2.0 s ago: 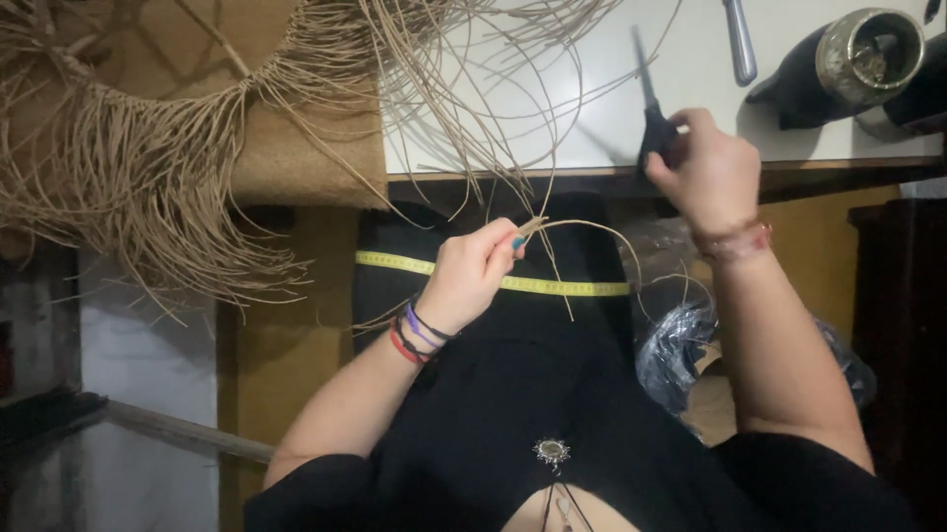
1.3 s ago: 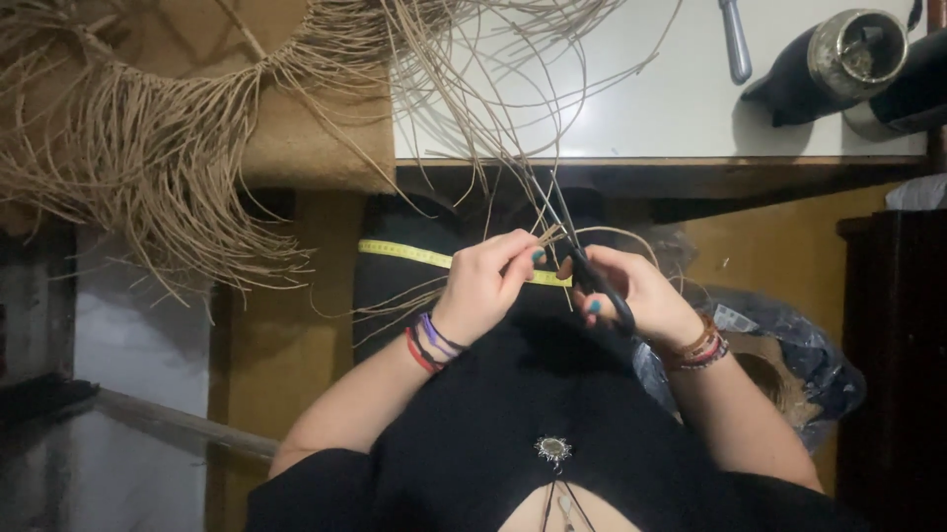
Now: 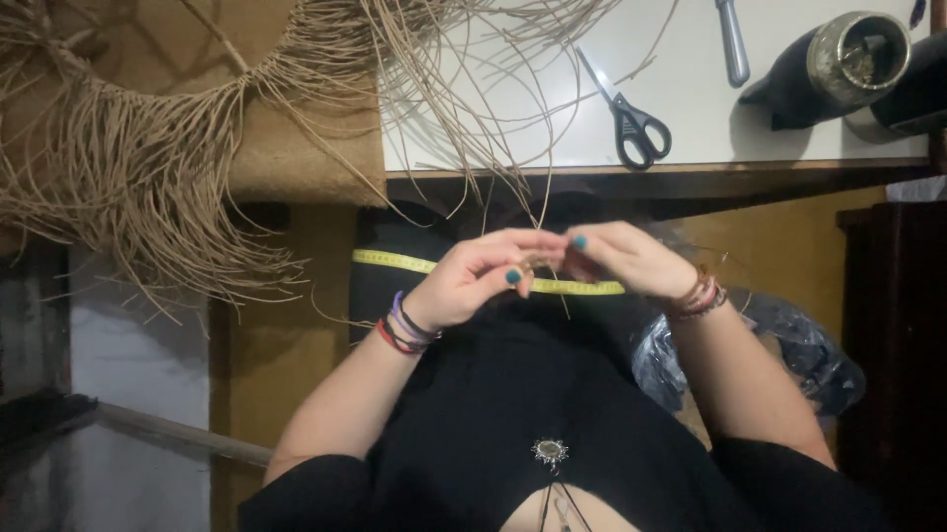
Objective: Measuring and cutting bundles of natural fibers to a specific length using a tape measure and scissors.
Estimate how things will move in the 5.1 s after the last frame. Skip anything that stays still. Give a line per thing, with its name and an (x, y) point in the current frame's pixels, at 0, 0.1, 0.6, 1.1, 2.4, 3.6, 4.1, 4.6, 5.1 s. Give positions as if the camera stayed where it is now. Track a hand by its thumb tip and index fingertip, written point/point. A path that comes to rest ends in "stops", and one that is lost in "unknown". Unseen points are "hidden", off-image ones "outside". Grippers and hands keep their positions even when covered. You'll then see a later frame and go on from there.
small bundle of tan fibers: (533, 262) (526, 245) (533, 243) (543, 248) (554, 273) (467, 273) (499, 307) (492, 275) (503, 299)
left hand: (528, 272)/(532, 295) (517, 254)/(528, 277) (534, 227)/(554, 229) (541, 243)/(558, 258) (559, 263)/(576, 259) (255, 190)/(273, 184) (555, 316)/(547, 275) (336, 262)/(329, 269) (562, 308)/(541, 302)
right hand: (578, 236)/(565, 269) (586, 239)/(577, 269) (539, 262)/(527, 270) (570, 246)/(577, 199) (566, 249)/(553, 221) (621, 291)/(610, 305) (554, 302)/(545, 301) (657, 292)/(667, 305) (576, 300)/(588, 304)

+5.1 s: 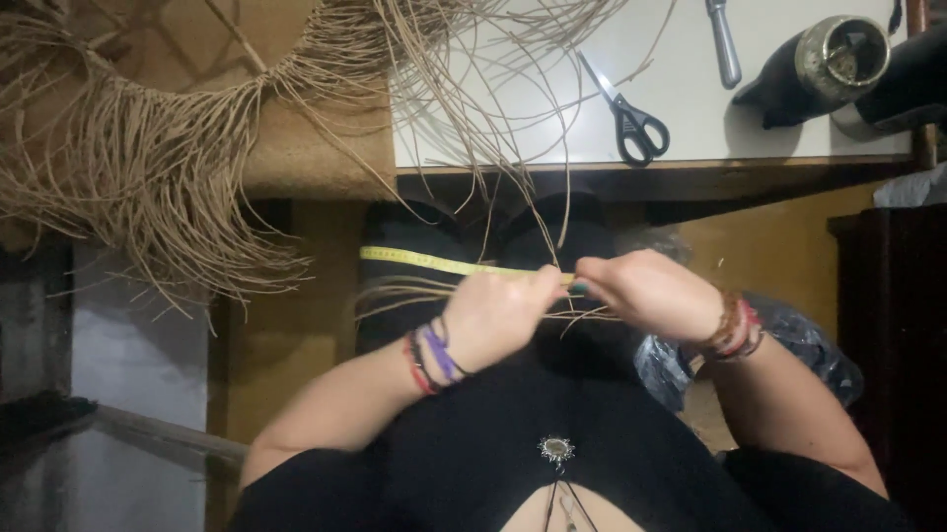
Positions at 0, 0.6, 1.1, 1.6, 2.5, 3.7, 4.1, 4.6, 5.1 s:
black-handled scissors: (623, 109) (623, 109) (623, 109) (623, 109) (659, 143) (614, 202) (606, 107) stops
small bundle of tan fibers: (511, 290) (535, 258) (509, 287) (523, 293) (523, 225) (534, 258) (534, 266) (512, 247) (534, 241)
left hand: (569, 295)/(548, 290) (395, 255)/(382, 259) (555, 301)/(557, 234) (568, 292)/(565, 288) (516, 231)/(523, 245) (539, 261)/(543, 284) (542, 270)/(545, 294) (514, 210)/(536, 210) (542, 226)/(561, 230)
right hand: (581, 290)/(593, 295) (691, 275)/(703, 288) (571, 283)/(561, 274) (581, 277)/(577, 280) (622, 195)/(646, 162) (595, 248)/(605, 208) (630, 135)/(626, 118) (552, 239)/(539, 232) (536, 255)/(521, 234)

